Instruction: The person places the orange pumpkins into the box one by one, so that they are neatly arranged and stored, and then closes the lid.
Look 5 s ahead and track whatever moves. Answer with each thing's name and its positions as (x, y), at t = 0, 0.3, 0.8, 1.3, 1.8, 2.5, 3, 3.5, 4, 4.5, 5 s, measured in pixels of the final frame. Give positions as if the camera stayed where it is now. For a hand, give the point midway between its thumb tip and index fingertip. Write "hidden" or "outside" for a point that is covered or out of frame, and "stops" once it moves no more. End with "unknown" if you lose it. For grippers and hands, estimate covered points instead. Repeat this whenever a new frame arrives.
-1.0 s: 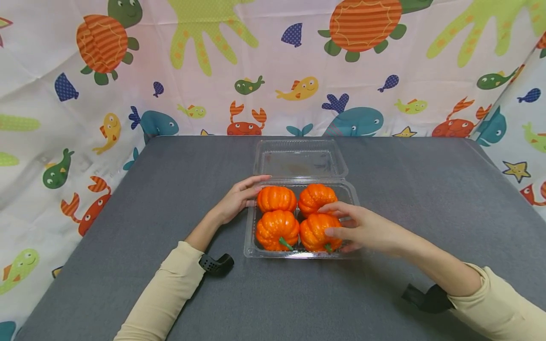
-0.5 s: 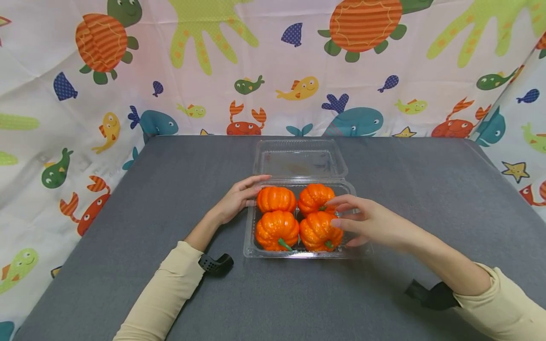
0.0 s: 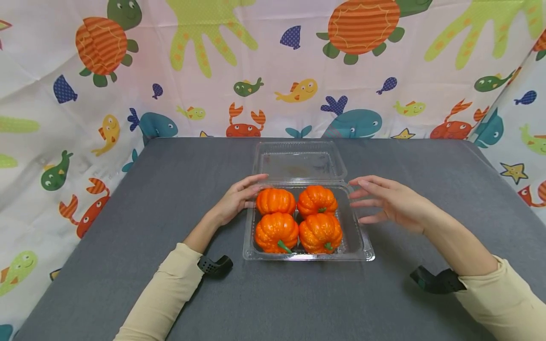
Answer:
clear plastic clamshell box: (303, 206) (303, 206) (303, 206) (304, 204) (304, 199) (305, 192) (306, 193) (308, 192) (309, 195) stops
left hand: (265, 181) (261, 177) (257, 176) (260, 178) (258, 178) (256, 178) (256, 182) (257, 184) (257, 186) stops
right hand: (356, 184) (362, 175) (362, 168) (351, 177) (350, 178) (350, 176) (351, 177) (353, 178) (354, 181) (354, 182) (363, 170)

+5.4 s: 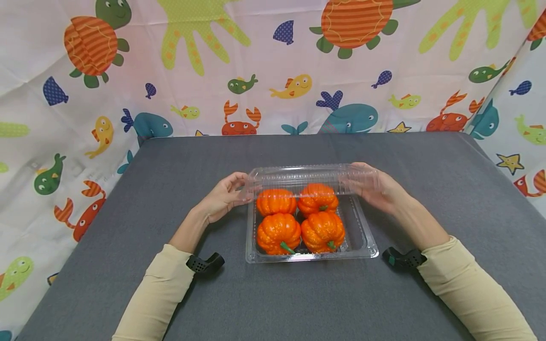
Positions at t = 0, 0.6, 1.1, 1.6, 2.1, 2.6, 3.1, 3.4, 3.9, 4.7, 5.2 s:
clear plastic clamshell box: (308, 211) (307, 218) (307, 216) (304, 215) (311, 194) (312, 193) (312, 190) (309, 187) (307, 178) (310, 174) (310, 174)
small orange pumpkin: (323, 232) (323, 232) (321, 231) (320, 230) (323, 208) (323, 206) (323, 204) (321, 199) (320, 189) (322, 185) (324, 184)
left hand: (252, 188) (254, 183) (253, 181) (253, 188) (257, 200) (260, 208) (257, 205) (256, 203) (257, 197) (266, 201) (267, 201)
right hand: (353, 170) (350, 176) (349, 181) (349, 177) (358, 167) (359, 167) (363, 183) (360, 195) (361, 192) (360, 195) (360, 198)

